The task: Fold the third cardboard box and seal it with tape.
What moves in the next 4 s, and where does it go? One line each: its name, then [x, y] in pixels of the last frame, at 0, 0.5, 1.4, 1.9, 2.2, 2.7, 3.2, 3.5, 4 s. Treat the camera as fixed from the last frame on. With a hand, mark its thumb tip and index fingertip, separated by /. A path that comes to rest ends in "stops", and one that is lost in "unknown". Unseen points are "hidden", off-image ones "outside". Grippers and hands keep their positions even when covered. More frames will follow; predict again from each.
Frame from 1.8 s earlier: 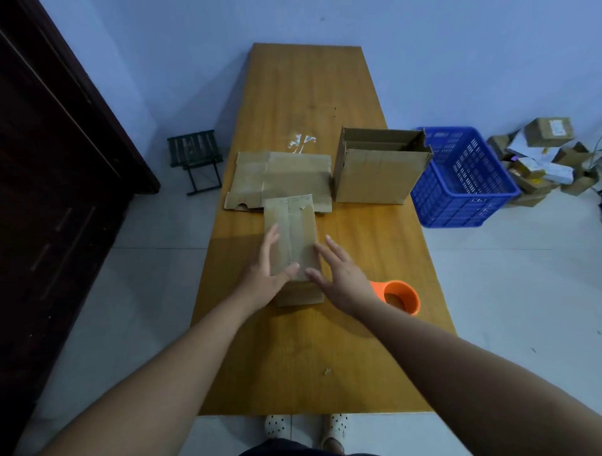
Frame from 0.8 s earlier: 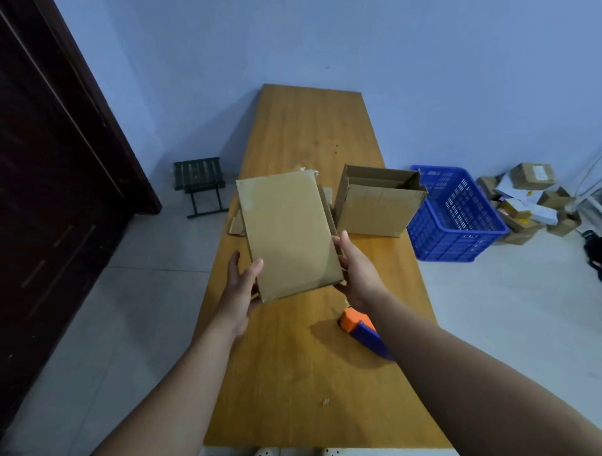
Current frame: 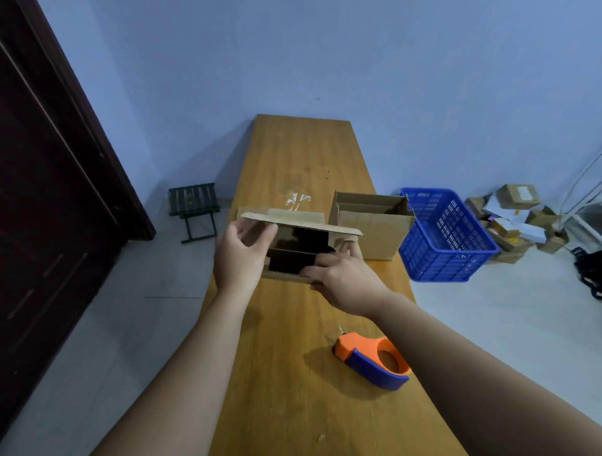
brown cardboard box with taped bottom: [299, 246] [301, 264] [369, 257] [371, 252] [373, 246] [383, 246] stops
brown foldable cardboard box: [280, 215] [280, 215] [280, 215] [280, 215] [280, 215] [280, 215] [276, 231] [277, 233] [259, 245]
left hand: [271, 226]/[246, 219] [285, 273]/[263, 242] [326, 255]/[325, 234] [331, 247]/[326, 230] [341, 230]/[328, 216] [302, 220]/[302, 207] [252, 236]/[232, 229] [251, 231]/[224, 234] [206, 233]/[197, 250]
right hand: [313, 282]/[300, 270] [334, 288]/[314, 281] [409, 259]/[420, 256] [429, 244]/[420, 251] [426, 225]/[435, 228] [320, 216]/[319, 221] [305, 232]/[317, 229] [300, 237]/[323, 241] [301, 231]/[309, 250]

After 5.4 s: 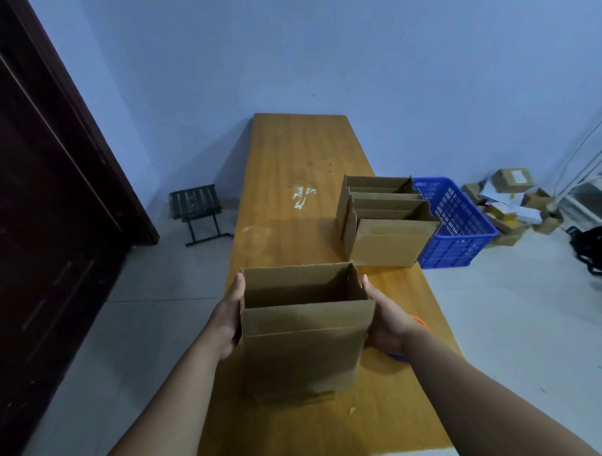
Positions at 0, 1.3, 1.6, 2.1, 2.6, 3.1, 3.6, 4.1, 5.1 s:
brown foldable cardboard box: [303, 329] [317, 322] [319, 321] [323, 320] [311, 319] [308, 321] [302, 311] [291, 292] [288, 303]
left hand: [242, 272]/[262, 285] [276, 302]/[245, 269] [308, 319]/[276, 288] [315, 338]/[299, 293] [280, 302]/[257, 274] [263, 296]/[256, 269] [263, 301]/[255, 260] [245, 315]/[234, 289] [251, 322]/[244, 328]
right hand: [360, 275]/[335, 288] [344, 272]/[354, 278] [332, 263]/[353, 260] [351, 286]/[350, 292] [361, 273]/[344, 289] [344, 298]/[344, 314] [339, 298]/[342, 289] [318, 304]/[327, 271] [318, 300]/[344, 269]

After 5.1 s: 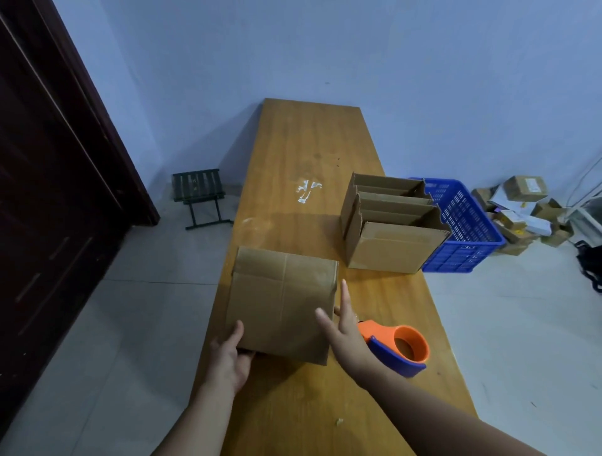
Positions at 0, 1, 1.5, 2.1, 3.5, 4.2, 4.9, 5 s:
brown foldable cardboard box: [282, 305] [290, 319] [290, 322] [290, 323] [291, 326] [294, 322] stops
orange and blue tape dispenser: [392, 346] [392, 346] [392, 346] [392, 346] [392, 346] [390, 339] [391, 338] [390, 329]
left hand: [242, 322]/[235, 325] [238, 307]/[243, 323] [257, 314]/[241, 302] [247, 337]/[249, 315] [295, 327]/[290, 295] [311, 330]/[296, 293] stops
right hand: [314, 310]/[343, 276] [324, 316]/[340, 299] [326, 319]/[340, 298] [328, 319]/[337, 298] [316, 326]/[312, 306] [372, 350]/[383, 319] [370, 349]/[375, 320] [366, 340]/[378, 311]

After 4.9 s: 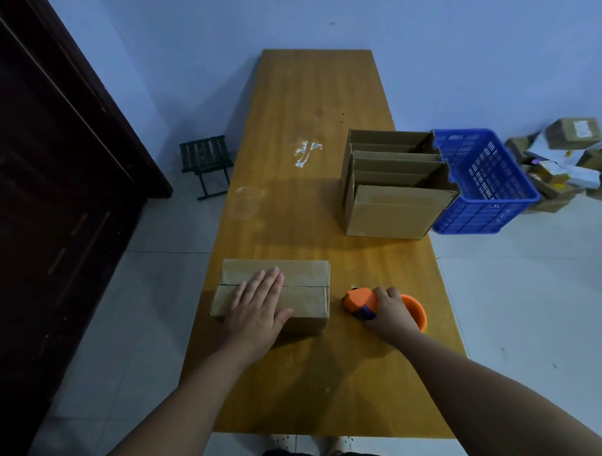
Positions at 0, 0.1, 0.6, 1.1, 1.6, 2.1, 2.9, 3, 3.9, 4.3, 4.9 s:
brown foldable cardboard box: [274, 295] [274, 295] [276, 293] [275, 311] stops
orange and blue tape dispenser: [384, 309] [382, 300] [349, 244] [268, 279] [259, 276] [258, 277] [253, 277] [254, 272] [267, 257] [268, 256] [262, 260]
left hand: [289, 307]/[277, 268] [290, 308]/[277, 269] [287, 298]/[281, 265] [225, 252]/[257, 258] [225, 251]/[239, 251] [228, 258]/[235, 271] [224, 255]/[223, 263] [222, 250]/[223, 257] [241, 257]/[238, 252] [232, 258]/[238, 255] [239, 263]/[236, 260]
right hand: [363, 320]/[371, 290] [358, 311]/[374, 280] [332, 245]/[341, 224] [265, 291]/[259, 265] [254, 285]/[247, 259] [251, 286]/[246, 261] [253, 279]/[239, 259] [255, 274]/[242, 260] [273, 279]/[272, 228] [274, 278]/[278, 235] [273, 281]/[271, 236]

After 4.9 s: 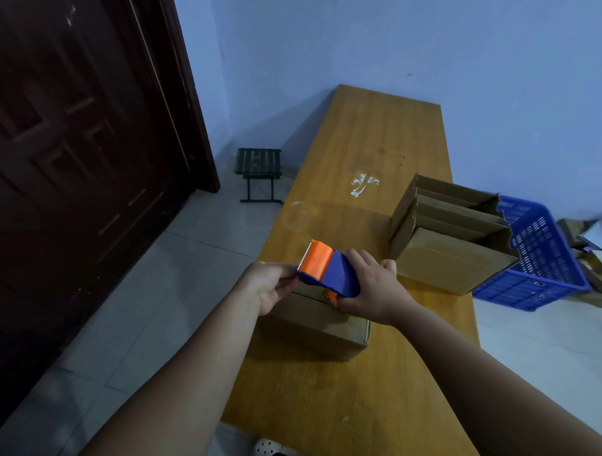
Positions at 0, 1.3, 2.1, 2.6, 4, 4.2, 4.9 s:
orange and blue tape dispenser: [332, 273] [337, 271] [339, 286] [343, 288] [339, 287] [339, 287] [349, 288]
left hand: [300, 270]/[297, 266] [301, 256]/[278, 222] [311, 269]/[309, 285] [303, 269]/[322, 307] [306, 268]/[304, 260] [305, 274]/[300, 260] [287, 280]/[279, 260]
right hand: [328, 295]/[336, 253] [333, 295]/[349, 266] [335, 312]/[350, 281] [339, 314]/[352, 284] [336, 313]/[350, 280] [335, 313]/[350, 280] [343, 311]/[358, 283]

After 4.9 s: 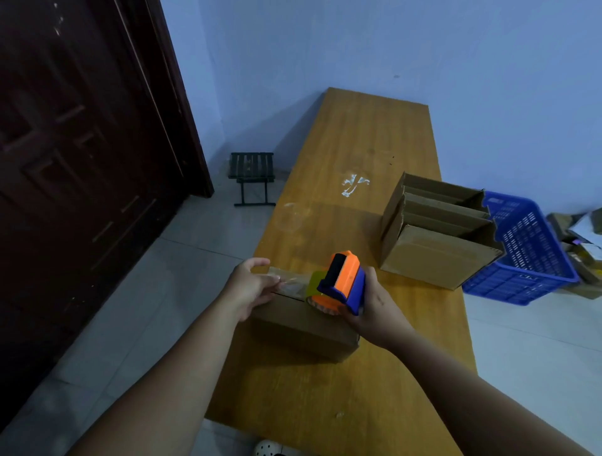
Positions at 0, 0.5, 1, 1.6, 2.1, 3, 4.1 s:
orange and blue tape dispenser: [339, 285] [332, 280] [324, 285] [311, 280] [302, 277] stops
left hand: [278, 279]/[271, 260] [279, 280]/[270, 266] [272, 278]/[265, 262] [248, 266]/[242, 244] [239, 266]/[235, 235] [247, 273]/[239, 240] [247, 271]/[250, 246]
right hand: [333, 307]/[347, 280] [325, 302]/[340, 266] [316, 304]/[335, 269] [313, 298]/[323, 270] [308, 298]/[317, 278] [303, 297]/[316, 279] [302, 298]/[316, 282]

